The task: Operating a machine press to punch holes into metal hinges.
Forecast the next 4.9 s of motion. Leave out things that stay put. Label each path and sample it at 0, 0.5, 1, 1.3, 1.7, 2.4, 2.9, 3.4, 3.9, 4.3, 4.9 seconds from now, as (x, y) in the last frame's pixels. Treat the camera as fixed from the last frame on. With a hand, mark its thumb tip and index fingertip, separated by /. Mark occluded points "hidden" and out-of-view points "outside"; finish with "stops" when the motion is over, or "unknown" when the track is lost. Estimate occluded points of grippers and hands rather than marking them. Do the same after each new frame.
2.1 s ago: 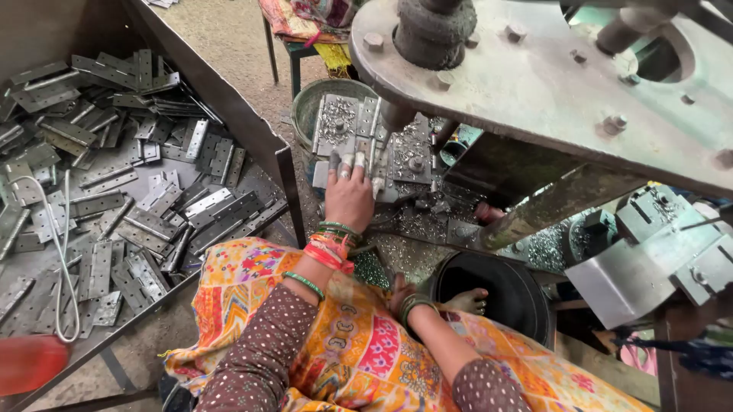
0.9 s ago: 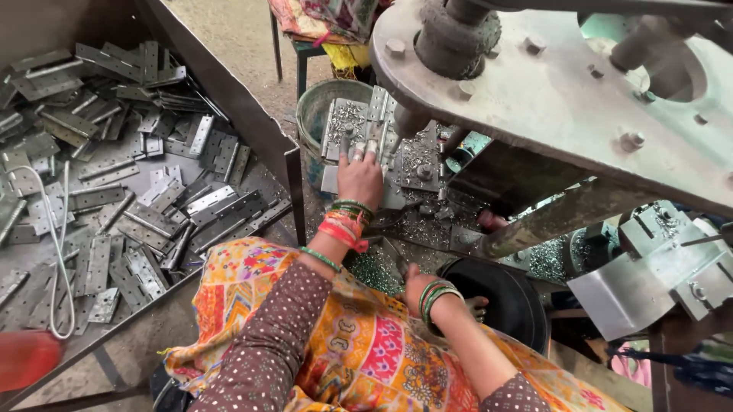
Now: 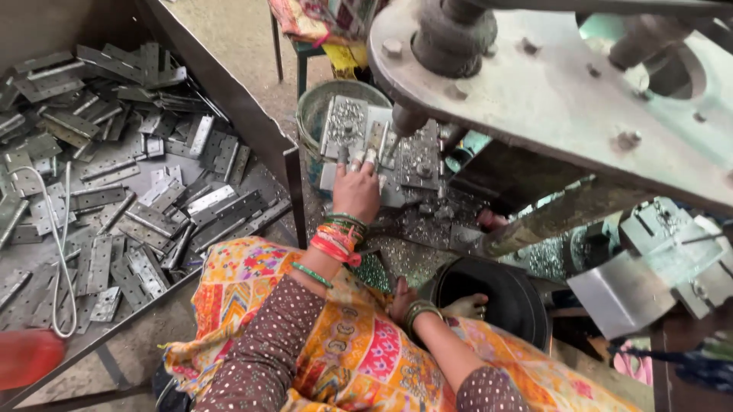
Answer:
bent metal press lever: (383, 259) (384, 262) (387, 241) (396, 238) (386, 234) (390, 239) (383, 259) (380, 261) (387, 251) (382, 262) (381, 262)
steel hinge: (377, 136) (379, 130) (374, 149) (382, 196) (380, 160) (380, 173) (380, 169) (379, 166) (383, 156) (382, 153) (384, 141)
left hand: (370, 188)/(370, 186) (375, 175)/(375, 176) (381, 188)/(377, 185) (380, 219)/(379, 197) (392, 176)/(392, 166) (379, 196)/(374, 177) (380, 191)/(374, 183) (374, 190)/(372, 178) (379, 180)/(377, 176) (371, 194)/(370, 185) (376, 184)/(374, 181)
right hand: (386, 312)/(404, 278) (389, 314)/(411, 279) (408, 286)/(422, 263) (401, 276)/(418, 264) (397, 273)/(415, 262) (399, 274)/(416, 263) (388, 306)/(406, 281) (386, 313)/(401, 281) (395, 310)/(415, 279) (386, 310)/(402, 277) (388, 311)/(404, 278)

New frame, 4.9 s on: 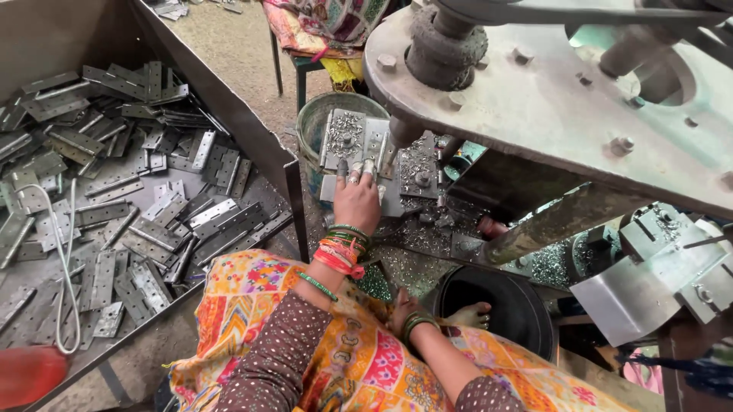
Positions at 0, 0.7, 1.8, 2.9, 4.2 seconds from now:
bent metal press lever: (381, 268) (381, 266) (382, 233) (377, 261) (379, 261)
steel hinge: (228, 227) (228, 227) (237, 182) (376, 166) (377, 142)
left hand: (373, 191)/(372, 187) (375, 185)/(375, 187) (238, 190)/(229, 181) (375, 194)/(372, 181) (371, 182)/(371, 181)
right hand: (389, 317)/(404, 284) (385, 326)/(402, 285) (397, 265)/(418, 255) (379, 319)/(401, 278) (382, 315)/(402, 284)

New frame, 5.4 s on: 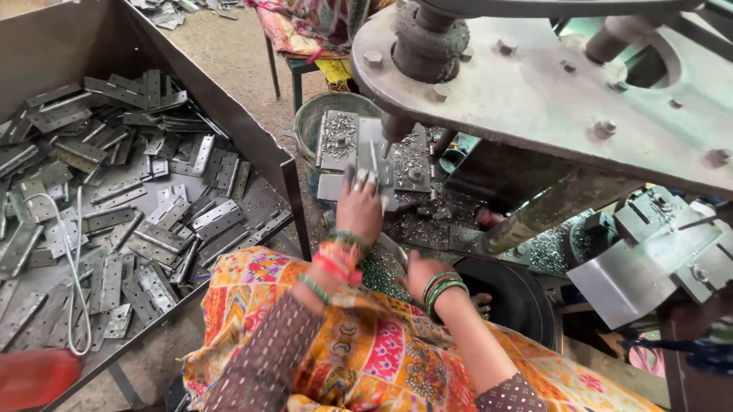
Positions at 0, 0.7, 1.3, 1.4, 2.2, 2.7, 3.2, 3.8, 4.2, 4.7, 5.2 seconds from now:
bent metal press lever: (388, 243) (384, 238) (383, 241) (383, 242) (386, 253) (380, 261) (379, 263) (379, 267) (385, 240) (382, 226) (382, 231)
steel hinge: (373, 164) (345, 181) (372, 186) (370, 174) (373, 167) (376, 158) (373, 151) (368, 143) (373, 134) stops
steel hinge: (218, 220) (218, 220) (218, 220) (218, 220) (218, 220) (218, 220) (218, 220) (218, 220) (218, 220) (218, 202) (220, 206)
left hand: (381, 200)/(374, 197) (377, 194)/(378, 179) (370, 208)/(365, 185) (370, 196)/(365, 178) (367, 196)/(369, 192) (367, 199)/(366, 191) (367, 197)/(366, 190) (369, 189)/(369, 188) (313, 189)/(309, 174) (220, 216)/(220, 207) (213, 205)/(213, 202)
right hand: (400, 277)/(417, 262) (394, 270)/(414, 259) (396, 273)/(411, 261) (394, 275)/(412, 264) (407, 301)/(417, 280) (386, 321)/(402, 288) (384, 315)/(402, 281) (382, 327)/(405, 283) (404, 298)/(424, 269) (402, 262)/(427, 253) (399, 267)/(423, 255)

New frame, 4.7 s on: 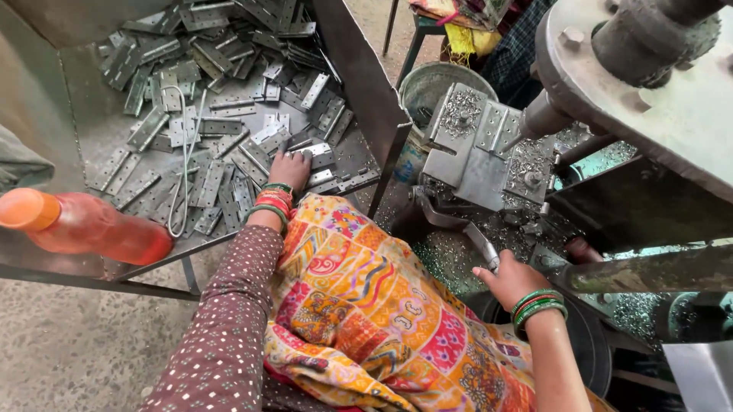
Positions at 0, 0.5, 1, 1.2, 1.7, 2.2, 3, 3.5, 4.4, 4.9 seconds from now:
bent metal press lever: (466, 227) (467, 232) (465, 234) (466, 235) (458, 239) (444, 256) (453, 253) (440, 253) stops
steel hinge: (498, 128) (498, 128) (498, 128) (498, 128) (498, 128) (498, 128) (503, 112) hidden hidden hidden
steel hinge: (309, 153) (312, 158) (468, 145) (485, 183) (489, 166) (486, 164) (491, 152) (500, 141) (499, 131) (503, 129)
left hand: (305, 166)/(307, 158) (303, 154)/(303, 152) (436, 155)/(436, 139) (446, 202)/(459, 178) (464, 197)/(462, 190) (463, 195)/(461, 182) (467, 182)/(466, 181) (468, 176)/(465, 175) (469, 169)/(468, 172) (474, 169)/(471, 171)
right hand: (477, 271)/(506, 269) (475, 275)/(503, 271) (470, 274)/(494, 270) (469, 275)/(491, 269) (469, 277)/(479, 281) (436, 317)/(462, 288) (445, 314)/(476, 284) (431, 309)/(457, 282) (441, 313)/(468, 280) (434, 311)/(464, 281)

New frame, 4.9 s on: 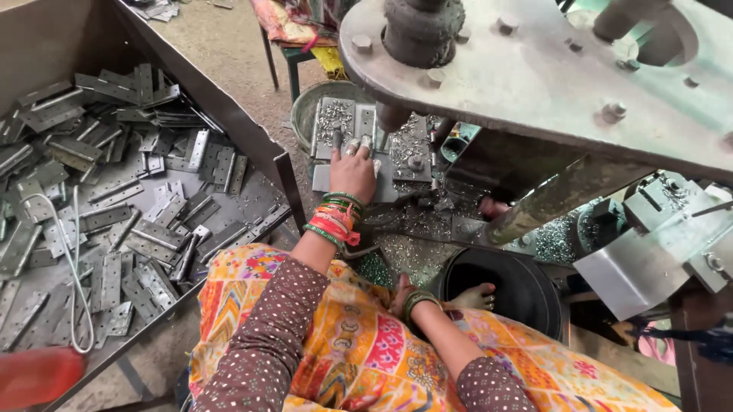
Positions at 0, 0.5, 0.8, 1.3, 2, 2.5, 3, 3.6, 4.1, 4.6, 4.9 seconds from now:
bent metal press lever: (379, 253) (388, 233) (385, 232) (384, 231) (382, 261) (387, 249) (384, 245) (384, 252) (385, 258) (388, 230) (383, 227)
steel hinge: (369, 127) (384, 189) (363, 161) (372, 182) (370, 170) (373, 154) (370, 148) (374, 138) (365, 130) stops
left hand: (367, 168)/(367, 171) (367, 208)/(365, 191) (377, 174)/(373, 170) (370, 204)/(354, 182) (372, 192)/(364, 184) (373, 180)/(372, 179) (368, 179)/(366, 175) (366, 182)/(365, 175) (371, 176)/(369, 173) (226, 203)/(211, 193) (209, 246)/(172, 233)
right hand: (389, 308)/(407, 270) (397, 268)/(415, 253) (396, 269)/(415, 255) (397, 268)/(416, 252) (391, 298)/(406, 269) (403, 299)/(412, 274) (400, 302)/(413, 274) (397, 305)/(409, 276) (395, 305)/(407, 273) (408, 286)/(428, 261) (405, 272)/(428, 254)

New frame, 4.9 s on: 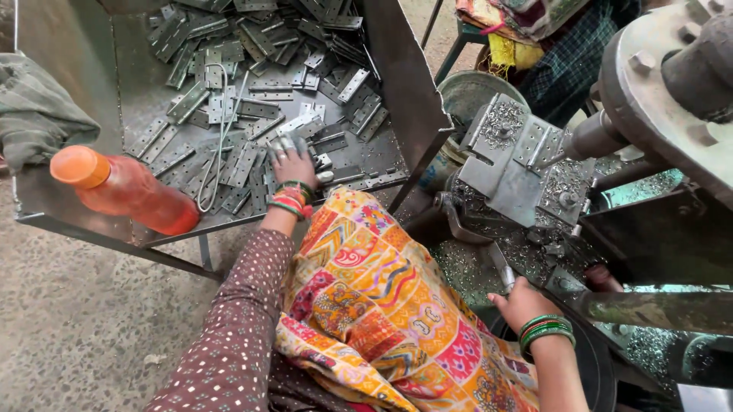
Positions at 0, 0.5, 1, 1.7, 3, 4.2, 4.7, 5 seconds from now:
bent metal press lever: (489, 243) (487, 245) (490, 258) (465, 265) (455, 272) (469, 267) (471, 262) (460, 262)
steel hinge: (302, 129) (338, 143) (510, 196) (515, 170) (519, 171) (527, 154) (529, 152) (531, 146)
left hand: (320, 179)/(297, 153) (338, 147)/(341, 138) (505, 229)/(517, 211) (503, 197)/(502, 189) (500, 198)/(499, 192) (504, 194)/(501, 196) (503, 191)/(499, 191) (509, 183)/(506, 183)
right hand: (492, 296)/(521, 292) (488, 295)/(514, 290) (483, 295)/(507, 289) (453, 317)/(475, 301) (437, 326)/(468, 301) (457, 322)/(488, 304) (454, 320)/(487, 298) (442, 316)/(477, 298)

